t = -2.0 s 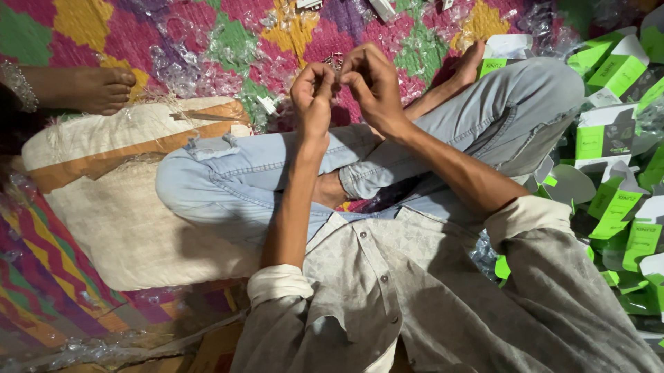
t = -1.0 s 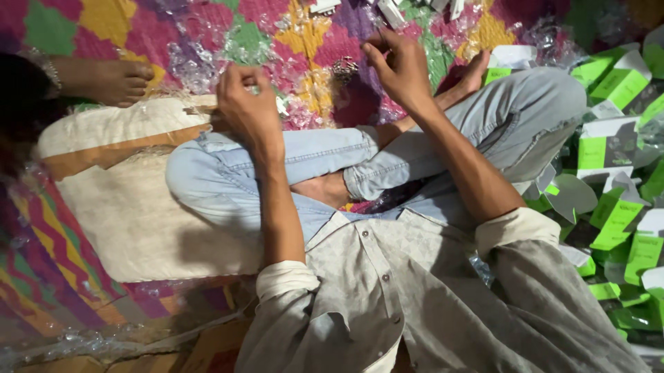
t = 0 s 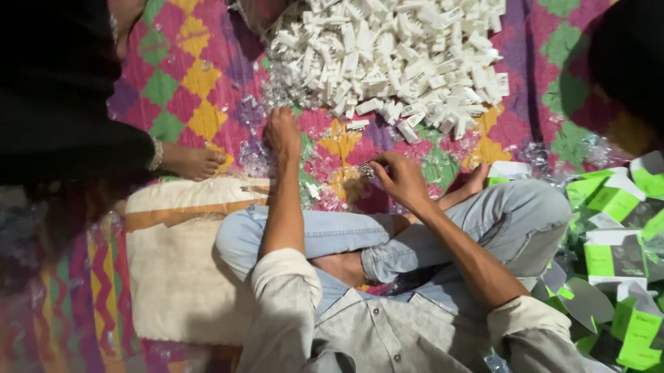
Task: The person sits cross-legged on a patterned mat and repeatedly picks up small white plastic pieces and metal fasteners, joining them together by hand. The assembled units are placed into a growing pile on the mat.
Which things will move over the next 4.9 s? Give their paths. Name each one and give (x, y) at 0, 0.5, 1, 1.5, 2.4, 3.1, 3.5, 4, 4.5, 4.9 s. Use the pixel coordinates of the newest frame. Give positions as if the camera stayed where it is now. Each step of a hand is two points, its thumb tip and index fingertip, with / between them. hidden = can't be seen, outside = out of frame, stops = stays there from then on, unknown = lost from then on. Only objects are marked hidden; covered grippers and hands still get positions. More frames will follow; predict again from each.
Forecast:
small clear plastic piece: hidden (354, 173) (370, 170) (365, 175) (365, 173) (349, 173) (353, 175) (363, 177) stops
left hand: (292, 115)/(291, 109) (354, 169)/(352, 169) (370, 172)/(369, 170) (358, 171)/(361, 172) (360, 174)/(360, 173) (353, 173)/(351, 169) (355, 174)/(354, 170) (358, 176)/(357, 171) (356, 178)/(358, 172) (362, 186)/(375, 181)
right hand: (372, 166)/(374, 162) (365, 178)/(365, 169) (375, 173)/(378, 172) (373, 172)/(374, 178) (369, 175)/(374, 179) (367, 179)/(364, 173) (368, 181)/(366, 174) (371, 184)/(375, 176) (367, 182)/(373, 177) (371, 170)/(377, 166)

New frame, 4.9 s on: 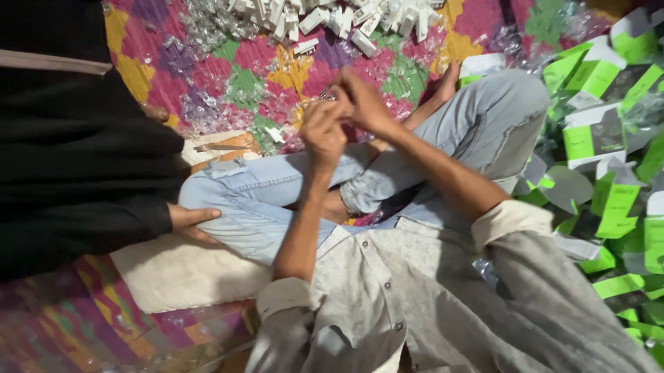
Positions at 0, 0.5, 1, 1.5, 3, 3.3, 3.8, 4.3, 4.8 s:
left hand: (324, 114)/(336, 105) (312, 98)/(311, 95) (317, 96)/(314, 97) (321, 93)/(326, 98) (271, 67)/(247, 43) (265, 50)/(243, 13) (270, 51)/(248, 36) (271, 55)/(259, 52) (304, 96)/(296, 89)
right hand: (331, 94)/(337, 88) (325, 101)/(320, 85) (327, 106)/(326, 97) (329, 102)/(331, 94) (355, 60)/(349, 69) (349, 62)/(344, 70) (347, 66)/(346, 74) (340, 73)/(346, 78) (320, 101)/(320, 92)

